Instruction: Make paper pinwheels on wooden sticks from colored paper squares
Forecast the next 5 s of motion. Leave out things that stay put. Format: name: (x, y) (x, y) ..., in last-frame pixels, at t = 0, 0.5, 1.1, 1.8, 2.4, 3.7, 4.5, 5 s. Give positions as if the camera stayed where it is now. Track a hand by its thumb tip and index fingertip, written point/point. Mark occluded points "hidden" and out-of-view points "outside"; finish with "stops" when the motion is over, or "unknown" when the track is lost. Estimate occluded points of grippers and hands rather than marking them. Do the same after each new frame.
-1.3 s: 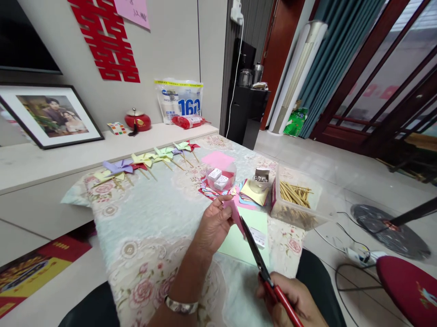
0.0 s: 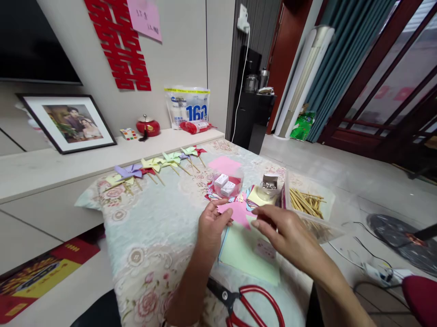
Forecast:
pink paper square: (236, 213) (242, 211) (242, 215) (234, 216) (239, 213) (242, 212) (240, 208) (241, 201)
left hand: (235, 209)/(227, 201) (238, 209)/(233, 199) (240, 214)/(238, 204) (235, 212)/(229, 207) (233, 214)/(230, 207) (236, 209)/(232, 211) (236, 208)/(232, 208) (232, 205)/(230, 204)
right hand: (255, 223)/(252, 224) (243, 200)/(243, 203) (244, 203)/(244, 207) (241, 208)/(235, 202) (242, 209)/(236, 200) (253, 199)/(242, 199) (246, 210)/(242, 199) (246, 206)/(245, 195)

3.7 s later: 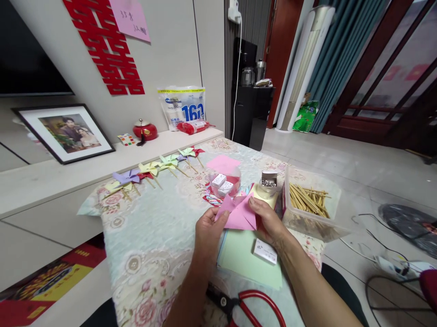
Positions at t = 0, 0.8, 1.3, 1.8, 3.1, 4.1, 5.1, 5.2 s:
pink paper square: (238, 213) (235, 209) (236, 202) (231, 206) (222, 207) (224, 205) (227, 209) (227, 209)
left hand: (231, 211)/(228, 213) (230, 210)/(227, 209) (226, 207)/(225, 206) (235, 211)/(233, 204) (227, 208)/(226, 202) (228, 209)/(227, 205) (232, 211)/(229, 208) (232, 211)/(230, 208)
right hand: (247, 200)/(237, 200) (240, 212)/(237, 200) (241, 207)/(241, 195) (236, 210)/(237, 197) (240, 217)/(231, 222) (235, 222)/(233, 226) (237, 215)/(239, 221) (237, 215)/(239, 221)

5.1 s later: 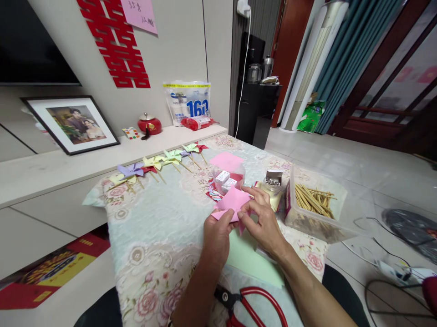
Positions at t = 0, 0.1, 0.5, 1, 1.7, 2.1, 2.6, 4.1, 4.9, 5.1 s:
right hand: (241, 212)/(243, 218) (242, 212)/(243, 218) (243, 211)/(242, 215) (239, 219)/(232, 217) (236, 222)/(231, 222) (238, 221)/(234, 225) (241, 216)/(239, 221) (241, 213)/(240, 218) (243, 211)/(241, 210) (248, 207)/(251, 183)

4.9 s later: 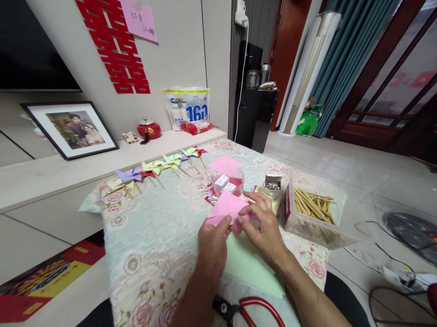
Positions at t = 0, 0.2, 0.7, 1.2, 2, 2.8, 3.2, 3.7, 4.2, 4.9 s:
pink paper square: (227, 211) (232, 215) (239, 228) (239, 225) (231, 218) stops
left hand: (234, 215)/(228, 208) (237, 218)/(232, 209) (241, 230)/(236, 213) (244, 227)/(238, 210) (234, 219)/(233, 211) (234, 220)/(233, 210) (235, 222)/(233, 215) (238, 224)/(235, 219) stops
right hand: (242, 217)/(240, 215) (247, 213)/(249, 188) (243, 228)/(243, 191) (244, 226)/(245, 189) (248, 210)/(253, 189) (240, 229)/(231, 232) (239, 233)/(231, 237) (237, 230)/(237, 234) (238, 230)/(242, 234) (241, 228)/(243, 233)

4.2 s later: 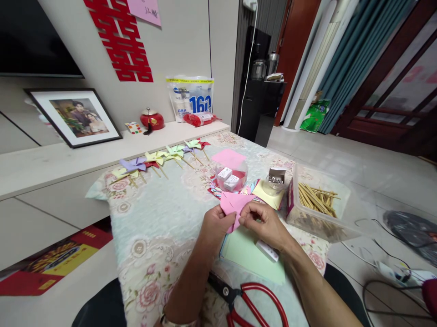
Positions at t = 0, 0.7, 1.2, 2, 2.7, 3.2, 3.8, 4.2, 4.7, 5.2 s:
pink paper square: (234, 208) (233, 210) (233, 211) (232, 211) (232, 212) (232, 211) (233, 212) (240, 221) (245, 226) (245, 227)
left hand: (241, 214)/(239, 210) (242, 215)/(240, 209) (242, 216)/(240, 210) (242, 216)/(240, 210) (242, 216)/(240, 209) (243, 216)/(241, 210) (243, 215)/(242, 212) (245, 228)/(249, 222) (247, 237)/(249, 236) (246, 235)/(248, 228)
right hand: (241, 220)/(245, 224) (244, 219)/(246, 223) (244, 221)/(247, 223) (240, 217)/(244, 222) (244, 217)/(245, 221) (244, 216)/(246, 221) (243, 216)/(245, 221) (257, 203)/(254, 185) (247, 235)/(238, 197) (251, 233)/(237, 196)

